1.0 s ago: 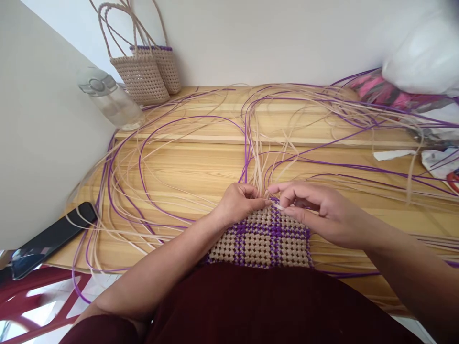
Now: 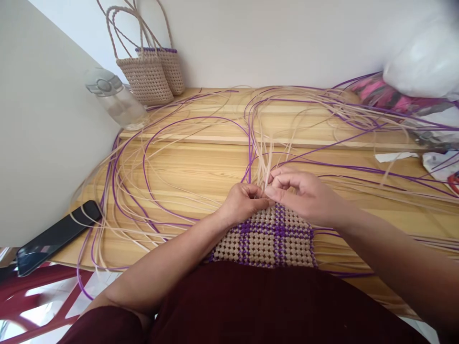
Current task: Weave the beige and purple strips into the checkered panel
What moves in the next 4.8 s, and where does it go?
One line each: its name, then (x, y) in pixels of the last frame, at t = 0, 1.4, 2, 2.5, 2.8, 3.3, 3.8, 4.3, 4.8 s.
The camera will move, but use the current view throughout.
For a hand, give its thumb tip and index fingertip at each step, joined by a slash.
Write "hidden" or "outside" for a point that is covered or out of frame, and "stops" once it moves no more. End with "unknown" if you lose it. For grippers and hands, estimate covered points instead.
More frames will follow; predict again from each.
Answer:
long beige weaving strip: (269, 172) hidden hidden (271, 178) (268, 179) (275, 185) (237, 171) (246, 173) (260, 176)
left hand: (276, 203)/(263, 206) (277, 200)/(263, 207) (275, 200)/(262, 207) (277, 201)/(264, 206) (278, 201)/(264, 206) (277, 205)/(274, 196) unknown

